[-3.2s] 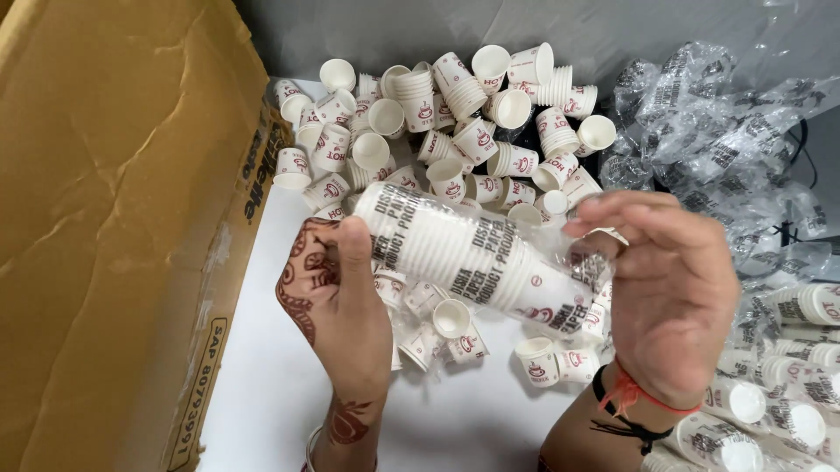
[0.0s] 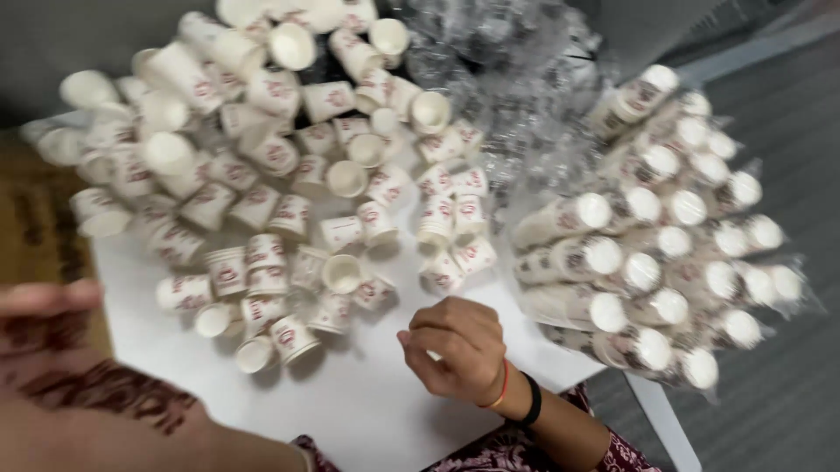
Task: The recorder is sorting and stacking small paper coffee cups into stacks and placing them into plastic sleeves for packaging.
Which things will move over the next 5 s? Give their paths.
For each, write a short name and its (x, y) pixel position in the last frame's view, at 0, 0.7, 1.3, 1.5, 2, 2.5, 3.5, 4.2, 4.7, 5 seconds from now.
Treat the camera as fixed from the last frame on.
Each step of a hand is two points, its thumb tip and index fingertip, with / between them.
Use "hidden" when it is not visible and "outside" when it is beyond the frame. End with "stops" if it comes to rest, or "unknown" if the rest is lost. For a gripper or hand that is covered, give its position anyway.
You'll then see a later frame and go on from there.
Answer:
tall stack of paper cups: hidden (170, 173) (213, 162) (230, 164) (170, 180) (45, 259) outside (13, 264) outside (37, 309)
short stack of paper cups: (189, 128) (189, 128) (189, 128) (189, 128) (189, 128) (189, 128) (178, 172) hidden hidden hidden
left hand: outside outside (55, 329)/(77, 309) (58, 319)/(83, 298) (76, 281)/(99, 261) (142, 233)/(105, 203) (19, 249)/outside (141, 237)/(23, 198) outside (98, 256)/(149, 236)
right hand: (404, 325)/(411, 329) (233, 215)/(224, 204) (275, 182)/(267, 171) (281, 211)/(265, 199) (254, 184)/(238, 179) (224, 177)/(201, 153) (212, 203)/(149, 132) (239, 181)/(188, 96) (256, 107)/(203, 83) (223, 111)/(183, 50)

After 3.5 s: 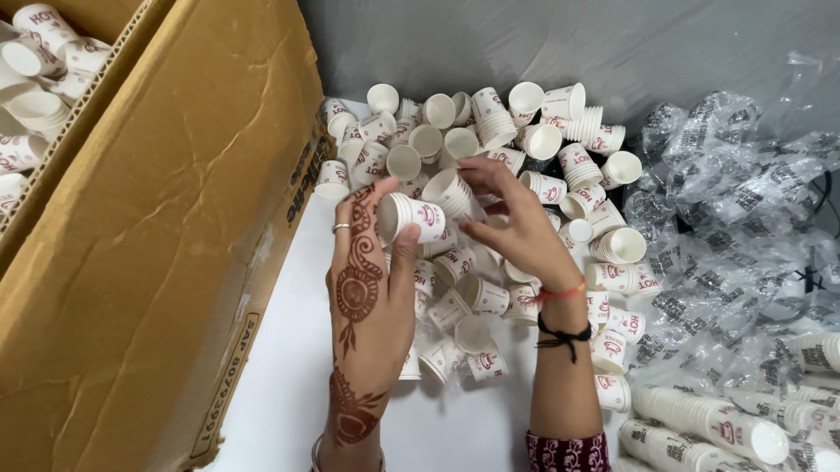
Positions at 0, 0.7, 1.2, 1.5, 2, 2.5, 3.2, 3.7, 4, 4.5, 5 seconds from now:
tall stack of paper cups: (411, 219) (448, 244) (382, 265) (424, 266) (466, 272) (426, 261) (433, 263) (447, 262) (484, 267) (475, 279) (508, 294)
short stack of paper cups: (458, 147) (458, 147) (458, 147) (458, 147) (458, 147) (458, 147) (456, 160) (500, 181) hidden hidden hidden
short stack of paper cups: (618, 245) (618, 245) (618, 245) (618, 245) (618, 245) (618, 245) (618, 245) (618, 245) (626, 245) (635, 245) (633, 252)
left hand: (407, 217)/(394, 180) (474, 252)/(425, 187) (313, 210)/(395, 187) (437, 245)/(442, 240) (493, 286)/(467, 222) (446, 266)/(418, 225) (453, 273)/(429, 224) (465, 274)/(441, 220) (500, 295)/(475, 215) (493, 295)/(476, 231) (524, 308)/(506, 249)
right hand: (461, 229)/(462, 163) (523, 239)/(532, 167) (513, 172)/(491, 139) (508, 172)/(516, 122) (521, 260)/(508, 257) (514, 240)/(516, 199) (447, 219)/(442, 182) (523, 194)/(509, 189) (549, 251)/(529, 253) (640, 241)/(648, 215) (615, 259)/(645, 234)

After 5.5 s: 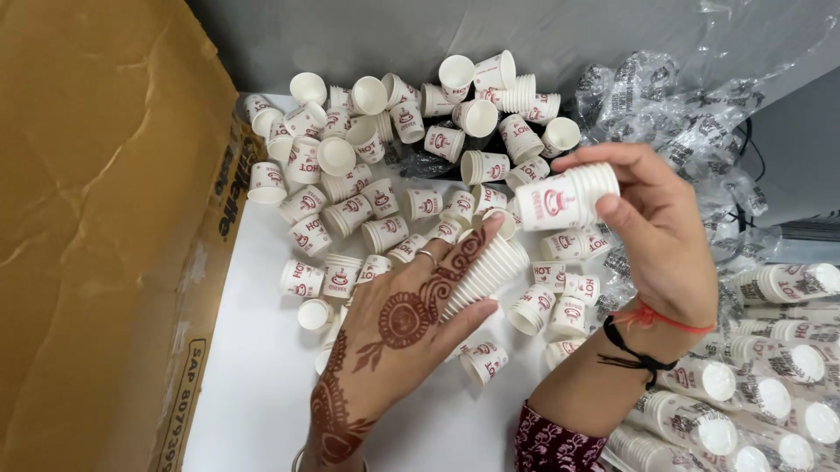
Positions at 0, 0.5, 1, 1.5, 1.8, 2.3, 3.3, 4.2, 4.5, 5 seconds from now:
tall stack of paper cups: (478, 279) (491, 287) (469, 327) (459, 322) (458, 320) (452, 318) (431, 325) (441, 321) stops
left hand: (494, 309)/(487, 219) (507, 329)/(488, 200) (501, 318)/(484, 198) (486, 326)/(494, 219) (485, 324)/(494, 223) (473, 322)/(477, 227) (466, 302)/(448, 220) (477, 311)/(473, 225) stops
right hand: (600, 187)/(591, 151) (553, 259)/(514, 196) (520, 360)/(497, 167) (536, 264)/(520, 195) (528, 277)/(510, 196) (517, 266)/(518, 199) (525, 214)/(521, 151) (522, 266)/(480, 221) (524, 267)/(482, 221) (518, 257)/(488, 216)

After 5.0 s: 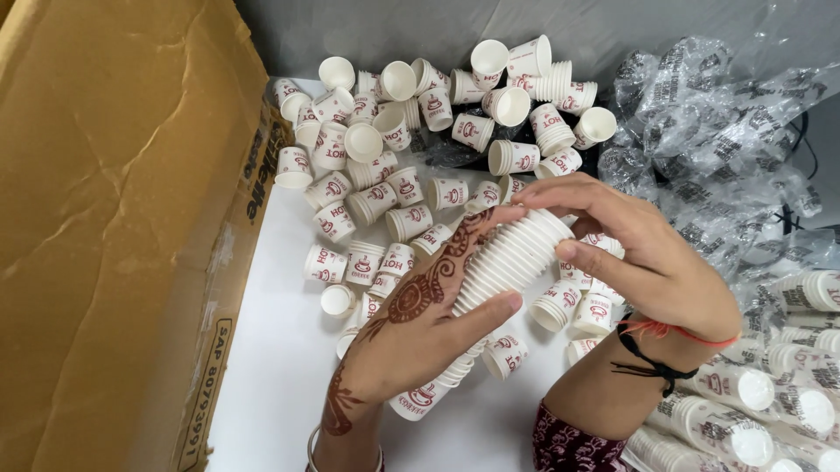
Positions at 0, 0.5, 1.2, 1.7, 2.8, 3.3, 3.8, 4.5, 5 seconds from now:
tall stack of paper cups: (480, 305) (466, 308) (467, 297) (468, 311) (466, 316) (473, 310) (420, 264) (418, 250) (429, 247)
few nested paper cups: hidden (563, 167) (546, 172) stops
clear printed plastic sleeve: hidden hidden (658, 157) (675, 199) (646, 134) (592, 149) (369, 125) (361, 116) (370, 123)
left hand: (516, 301)/(515, 216) (504, 291)/(501, 213) (503, 274)/(486, 197) (504, 291)/(501, 210) (504, 298)/(498, 207) (505, 290)/(501, 197) (405, 210)/(398, 150) (388, 200)/(374, 144) (395, 205)/(389, 151)
right hand: (560, 249)/(530, 206) (585, 175)/(577, 137) (628, 176)/(613, 162) (742, 152)/(761, 124) (731, 147)/(750, 107) (678, 156)/(674, 113) (413, 347)/(457, 143) (408, 332)/(446, 122) (413, 336)/(466, 123)

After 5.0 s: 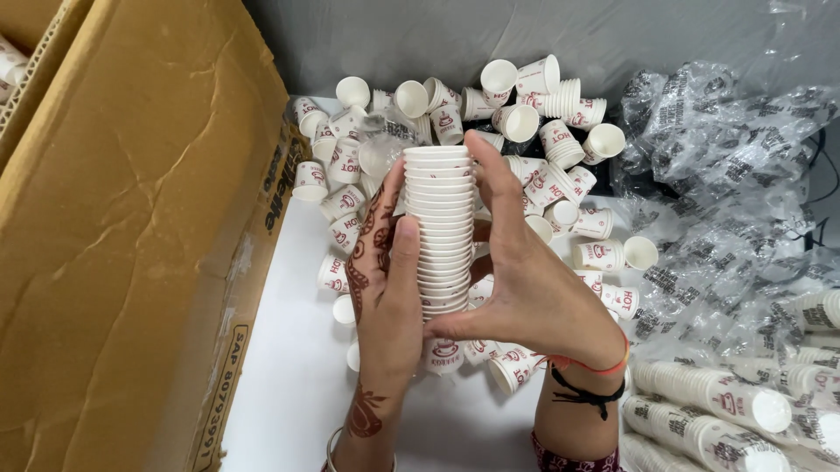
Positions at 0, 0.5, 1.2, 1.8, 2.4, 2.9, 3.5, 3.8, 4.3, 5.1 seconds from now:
tall stack of paper cups: (441, 256) (471, 210) (603, 159) (600, 154) (591, 157) (531, 200) (499, 219) (482, 227) (506, 222) (661, 163)
clear printed plastic sleeve: (387, 140) (409, 171) (425, 213) (425, 190) (412, 207) (443, 213) (433, 206) (418, 188) (426, 191) (417, 192)
left hand: (410, 215)/(404, 165) (415, 218)/(401, 163) (408, 225)/(414, 211) (404, 232)/(419, 213) (420, 229)/(409, 188) (428, 233)/(410, 187) (440, 233)/(408, 168) (431, 229)/(381, 166) (427, 229)/(392, 177) (451, 247)/(394, 163)
right hand: (425, 341)/(476, 139) (432, 283)/(540, 99) (530, 239)/(738, 98) (525, 235)/(749, 101) (518, 238)/(743, 98) (511, 293)/(624, 88) (485, 310)/(581, 97) (471, 315)/(557, 96) (480, 314)/(593, 96) (547, 266)/(796, 111)

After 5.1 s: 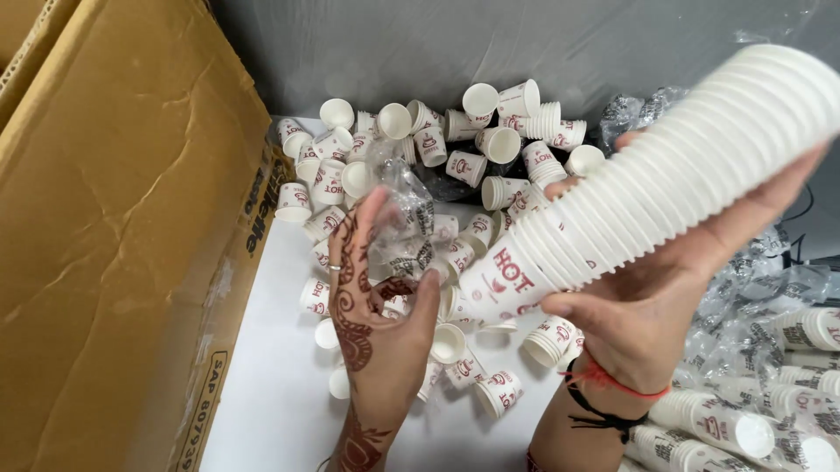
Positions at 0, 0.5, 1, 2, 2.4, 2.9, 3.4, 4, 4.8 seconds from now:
tall stack of paper cups: (643, 197) (568, 187) (577, 171) (557, 227) (483, 287) (483, 263) (501, 248) (599, 177) (450, 218)
clear printed plastic sleeve: (404, 220) (402, 264) (416, 270) (415, 265) (413, 279) (417, 273) (430, 253) (431, 251) (391, 266)
left hand: (439, 275)/(382, 191) (439, 279)/(418, 213) (447, 286)/(424, 252) (406, 262)/(387, 259) (407, 269)/(369, 266) (423, 277)/(404, 279) (428, 268)/(440, 238) (435, 277)/(427, 220) (429, 287)/(405, 211)
right hand: (533, 299)/(771, 148) (461, 263)/(702, 222) (488, 255)/(706, 197) (503, 307)/(686, 129) (492, 379)/(534, 199) (482, 347)/(534, 171) (480, 334)/(565, 149) (513, 268)/(733, 137) (434, 292)/(509, 194)

